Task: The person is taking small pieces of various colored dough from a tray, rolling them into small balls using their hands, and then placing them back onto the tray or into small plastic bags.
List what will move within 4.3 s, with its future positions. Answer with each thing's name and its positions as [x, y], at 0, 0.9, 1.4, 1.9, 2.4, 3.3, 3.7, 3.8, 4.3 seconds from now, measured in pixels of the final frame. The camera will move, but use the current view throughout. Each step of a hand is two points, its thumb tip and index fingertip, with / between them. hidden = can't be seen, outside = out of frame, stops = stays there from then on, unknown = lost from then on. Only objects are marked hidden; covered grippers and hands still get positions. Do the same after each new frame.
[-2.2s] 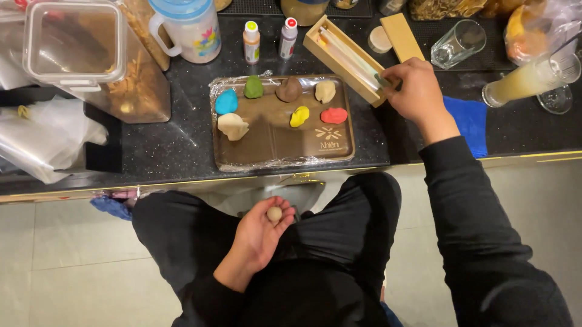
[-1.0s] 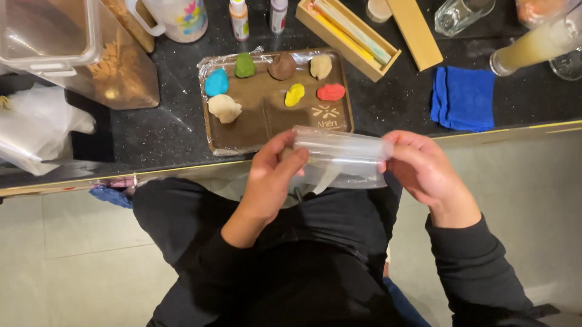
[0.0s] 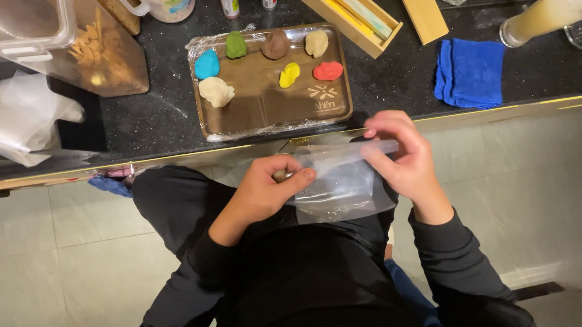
small round beige dough piece: [281, 174] [333, 145] [373, 138] [355, 78] [421, 80] [425, 64] stops
clear plastic sheet: [342, 180] [382, 158] [392, 134] [416, 90] [435, 63] [421, 70] [401, 75] [400, 77] [406, 77]
left hand: [313, 174]/[304, 181] [357, 135]/[345, 150] [400, 152]/[379, 152] [345, 93]/[348, 61] [414, 95]/[417, 76] [400, 115]/[406, 58] [393, 114]/[392, 78] [390, 115]/[387, 77] [393, 114]/[384, 79]
right hand: [359, 147]/[367, 126] [408, 175]/[408, 160] [392, 158]/[396, 145] [473, 88]/[465, 95] [458, 40]/[450, 51] [436, 32]/[408, 68] unknown

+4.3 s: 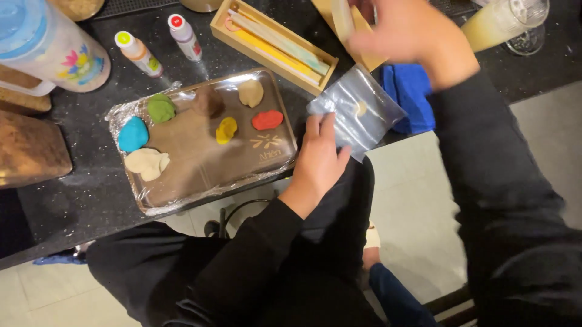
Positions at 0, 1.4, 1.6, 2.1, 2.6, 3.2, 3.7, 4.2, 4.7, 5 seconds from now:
small round beige dough piece: [360, 108] [360, 108] [360, 108] [360, 108] [360, 108] [360, 108] [360, 108] [360, 108] [360, 108] [350, 135]
clear plastic sheet: [356, 111] [356, 111] [356, 111] [356, 111] [356, 111] [356, 111] [356, 111] [356, 111] [356, 111] [348, 123]
small round jar: [346, 20] [360, 104] [357, 110] [353, 109] [353, 52] [310, 24] stops
folded blue cloth: [409, 98] [409, 98] [409, 98] [409, 98] [409, 98] [409, 98] [419, 99] [488, 104] [488, 95] [488, 95]
left hand: [347, 148]/[332, 114] [346, 147]/[330, 105] [349, 146]/[329, 105] [349, 148]/[329, 106] [349, 142]/[331, 108] [348, 136]/[338, 118] [350, 135]/[336, 117] [352, 137]/[341, 117] [351, 131]/[335, 110] [362, 146]/[318, 93]
right hand: [358, 42]/[353, 14] [365, 121]/[360, 82] [365, 126]/[358, 94] [358, 130]/[353, 91] [352, 71]/[353, 30] [350, 35]/[354, 28] [443, 120]/[446, 131] [529, 87]/[529, 95] [514, 94]/[521, 91] [358, 130]/[360, 131]

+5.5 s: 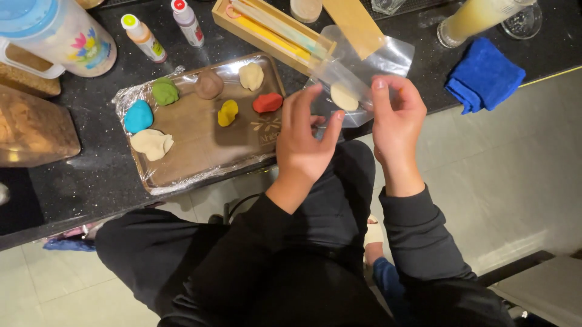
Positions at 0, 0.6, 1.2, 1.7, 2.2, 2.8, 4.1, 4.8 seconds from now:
small round beige dough piece: [344, 97] [337, 100] [324, 111] [271, 138] [233, 165] [221, 144] stops
clear plastic sheet: [357, 74] [373, 64] [380, 64] [388, 44] [363, 55] stops
yellow dough lump: [227, 113] [227, 113] [227, 113] [227, 113] [227, 113] [227, 113] [216, 109] [227, 116]
left hand: [339, 113]/[318, 86] [340, 108]/[341, 93] [316, 114]/[327, 109] [262, 146]/[266, 135] [241, 169]/[241, 160] [225, 144]/[208, 125] [204, 139]/[183, 117] [167, 154]/[137, 141]
right hand: [378, 81]/[375, 81] [398, 78]/[390, 85] [391, 92]/[382, 92] [450, 28]/[436, 37] [397, 53]/[435, 32] [238, 141]/[238, 138] [220, 117]/[222, 102] [267, 117]/[266, 96]

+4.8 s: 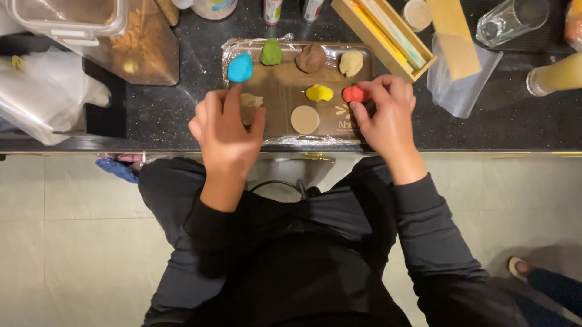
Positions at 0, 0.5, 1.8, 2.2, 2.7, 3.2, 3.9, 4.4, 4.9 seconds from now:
red dough lump: [356, 94] [362, 109] [350, 137] [349, 134] [344, 137] [351, 122] [360, 101] stops
small red dough piece: hidden hidden hidden hidden [403, 120] [412, 140] [293, 150] hidden hidden
left hand: [260, 111]/[240, 90] [327, 127]/[316, 101] [359, 139]/[353, 122] [358, 140]/[350, 123] [366, 143]/[360, 128] [364, 113]/[370, 96] [287, 123]/[300, 108] [262, 144]/[290, 110] [256, 225]/[252, 153]
right hand: [353, 106]/[361, 87] [363, 108]/[364, 103] [362, 142]/[365, 127] [384, 130]/[374, 122] [405, 118]/[401, 116] [423, 135]/[404, 129] [314, 169]/[315, 163] [238, 211]/[283, 133] [243, 198]/[276, 108]

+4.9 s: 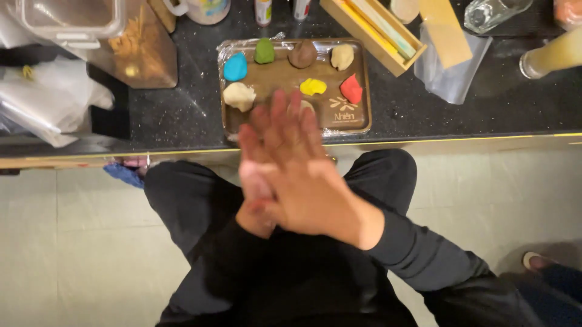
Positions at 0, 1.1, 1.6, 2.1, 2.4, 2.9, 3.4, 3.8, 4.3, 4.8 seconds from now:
small red dough piece: hidden hidden [290, 150] hidden hidden hidden hidden [299, 160] [287, 163] [291, 170]
left hand: [250, 201]/[243, 132] [255, 123]/[303, 88] [269, 107]/[303, 95] [268, 126]/[310, 98] [264, 181]/[261, 108] [268, 118]/[314, 95] [269, 189]/[257, 123] [271, 111]/[325, 93] [250, 110]/[307, 83] [246, 109]/[310, 83]
right hand: [233, 170]/[260, 79] [305, 155]/[315, 76] [317, 148]/[315, 141] [257, 175]/[254, 104] [265, 148]/[276, 79] [286, 151]/[286, 91] [293, 151]/[292, 87] [382, 132]/[360, 81] [291, 199]/[291, 157] [290, 217]/[287, 171]

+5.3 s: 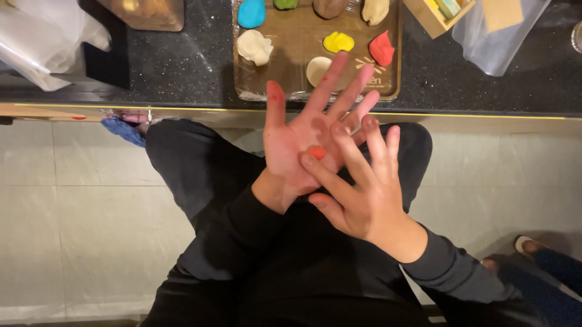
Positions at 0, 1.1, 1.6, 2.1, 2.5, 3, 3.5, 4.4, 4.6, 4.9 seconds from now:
small red dough piece: [316, 153] [310, 146] [319, 150] [321, 154] [350, 82] [330, 72] stops
left hand: [271, 79]/[344, 57] [271, 81]/[333, 61] [289, 81]/[356, 73] [285, 84]/[353, 78] [299, 107]/[299, 99] [311, 95]/[313, 81] [318, 86]/[317, 74] [317, 89]/[321, 64] [318, 77]/[316, 50] [273, 20]/outside
right hand: [314, 197]/[306, 158] [310, 188]/[306, 146] [340, 165]/[337, 140] [320, 156]/[322, 147] [349, 88]/[351, 81] [330, 76]/[331, 67] [332, 79]/[331, 64] [335, 82]/[331, 69] [334, 82]/[331, 67] [334, 76]/[335, 61]

